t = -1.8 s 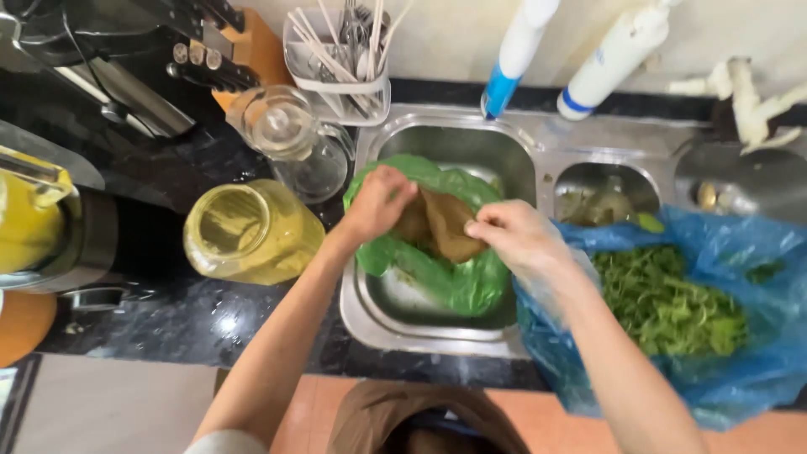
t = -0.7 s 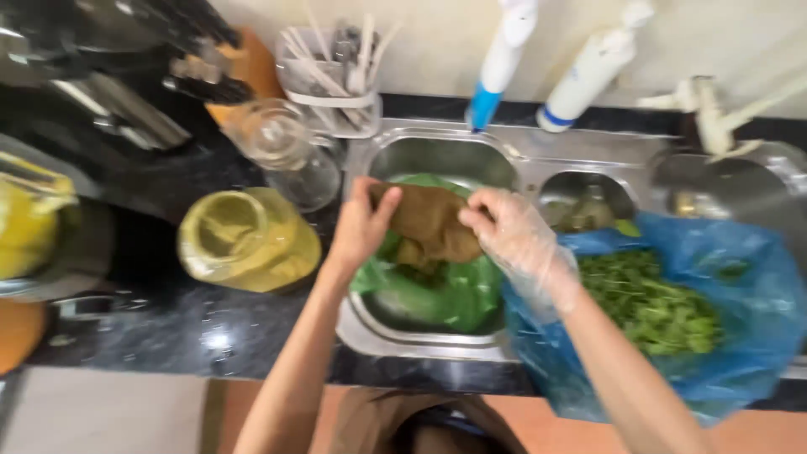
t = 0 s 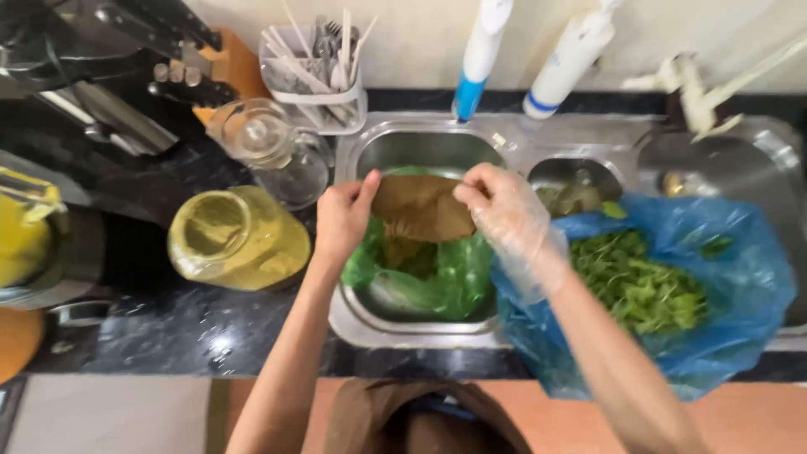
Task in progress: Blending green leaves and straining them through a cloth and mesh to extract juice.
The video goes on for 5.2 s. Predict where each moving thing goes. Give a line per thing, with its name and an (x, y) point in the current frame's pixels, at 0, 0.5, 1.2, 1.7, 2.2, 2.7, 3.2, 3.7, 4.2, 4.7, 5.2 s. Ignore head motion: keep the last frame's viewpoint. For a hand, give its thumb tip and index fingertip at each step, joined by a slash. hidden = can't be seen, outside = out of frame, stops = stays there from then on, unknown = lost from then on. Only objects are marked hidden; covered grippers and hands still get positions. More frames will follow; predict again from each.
brown straining cloth: (420, 214) (421, 220) (434, 193) (440, 204) (504, 209) outside outside outside hidden hidden hidden
blue plastic bag: (646, 296) (646, 296) (646, 296) (646, 296) (646, 296) (646, 296) (646, 296) (646, 296) (630, 265) (618, 258) (636, 261)
left hand: (384, 184)/(374, 198) (380, 189)/(374, 200) (362, 182)/(369, 192) (457, 264)/(421, 213) (397, 235)/(392, 200) outside outside outside (594, 221)/(604, 217) (550, 271)/(555, 203) (547, 229)/(564, 175)
right hand: (456, 210)/(464, 209) (456, 217)/(460, 214) (466, 185)/(471, 188) (485, 183)/(485, 187) (558, 217)/(546, 216) (130, 406)/(125, 394) (13, 387)/(29, 370) (293, 432)/(309, 405) (652, 196)/(643, 178) (662, 185)/(652, 177) (701, 262)/(696, 239)

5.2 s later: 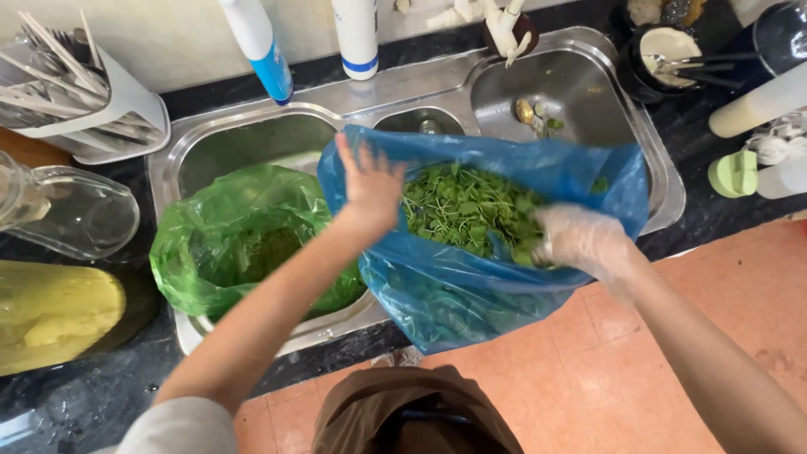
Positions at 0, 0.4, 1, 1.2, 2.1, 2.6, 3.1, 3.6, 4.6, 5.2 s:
blue plastic bag: (479, 246) (465, 233) (453, 241) (453, 245) (434, 238) stops
bunch of green leaves: (477, 212) (471, 209) (458, 185) (479, 171) (488, 174) (496, 149) (507, 122) (514, 104) (522, 118) (512, 131)
left hand: (390, 226)/(401, 165) (405, 261)/(402, 229) (404, 238)/(408, 227) (382, 255)/(386, 240) (427, 171)/(425, 167) (246, 274)/(245, 254) (477, 202)/(461, 204) (484, 196)/(484, 189) (441, 199)/(429, 197) (405, 205)/(404, 193)
right hand: (536, 240)/(535, 214) (461, 218)/(453, 183) (470, 168)/(473, 144) (500, 142)/(494, 122) (513, 143)/(505, 123) (523, 120)/(506, 102) (529, 114)/(511, 99) (556, 98)/(529, 81) (574, 95)/(540, 79) (555, 111)/(530, 94)

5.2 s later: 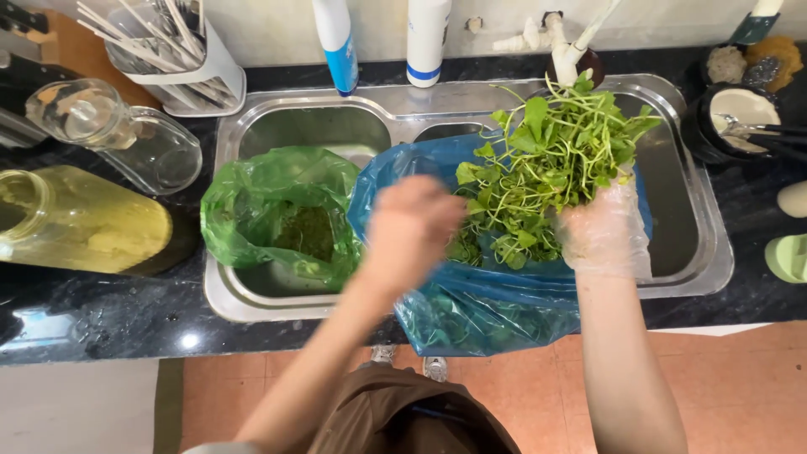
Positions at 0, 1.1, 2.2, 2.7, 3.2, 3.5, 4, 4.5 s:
bunch of green leaves: (561, 158) (549, 163) (558, 174) (554, 177) (550, 175) (560, 162) (555, 172) (548, 153)
left hand: (445, 214)/(446, 202) (298, 220)/(292, 211) (499, 183)/(512, 177) (499, 180)/(501, 170) (325, 221)/(311, 178) (547, 197)/(539, 199) (532, 187)/(529, 177) (537, 212)/(549, 204)
right hand: (610, 145)/(586, 124) (533, 191)/(556, 144) (569, 192)/(566, 164) (577, 192)/(569, 169) (530, 203)/(555, 156) (575, 167)/(555, 146) (575, 170)/(556, 155) (530, 183)/(532, 164)

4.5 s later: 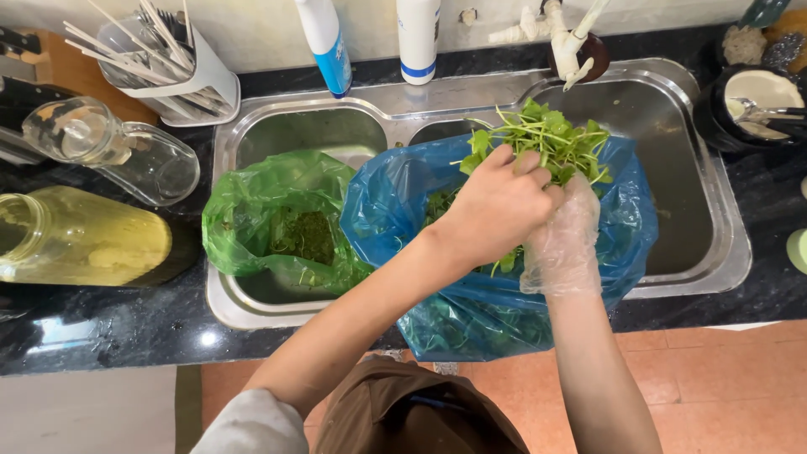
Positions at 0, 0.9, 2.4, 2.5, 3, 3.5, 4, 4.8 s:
bunch of green leaves: (545, 151) (541, 174) (538, 145) (536, 145) (533, 155) (543, 157) (544, 171) (555, 177)
left hand: (533, 211)/(545, 203) (298, 190)/(301, 178) (450, 213)/(445, 190) (448, 208)/(439, 181) (454, 212)/(451, 195) (456, 218)/(453, 216) (336, 188)/(339, 189) (506, 172)/(499, 142)
right hand: (527, 182)/(529, 162) (565, 171)/(554, 151) (508, 179)/(523, 135) (507, 181)/(530, 137) (500, 186)/(540, 141) (543, 177)/(548, 141) (514, 205)/(536, 154) (593, 188)/(561, 167)

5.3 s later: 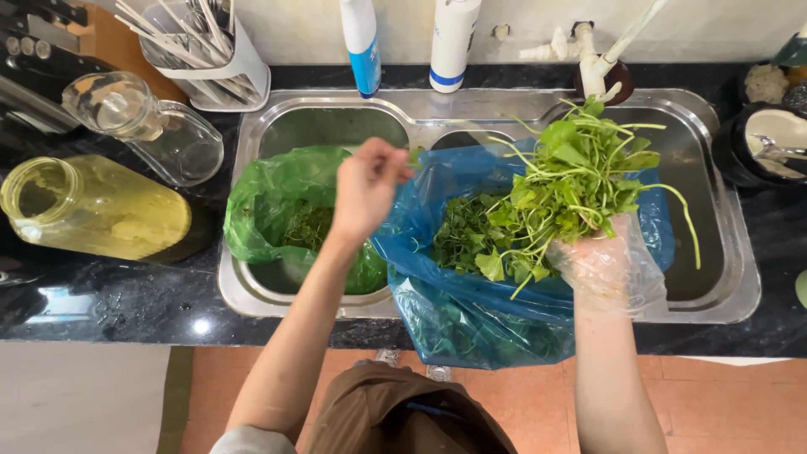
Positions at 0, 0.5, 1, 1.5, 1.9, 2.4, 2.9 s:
bunch of green leaves: (574, 183) (546, 179) (543, 174) (548, 173) (554, 179) (541, 175) (546, 169)
left hand: (404, 159)/(404, 161) (439, 172)/(431, 166) (502, 190)/(498, 176) (496, 196)/(486, 188) (280, 160)/(274, 156) (362, 191)/(363, 171) (497, 227)/(493, 220)
right hand: (619, 186)/(585, 162) (554, 198)/(555, 163) (522, 207)/(544, 166) (524, 205)/(549, 166) (551, 205)/(569, 163) (567, 171)/(563, 149) (577, 159)/(558, 148)

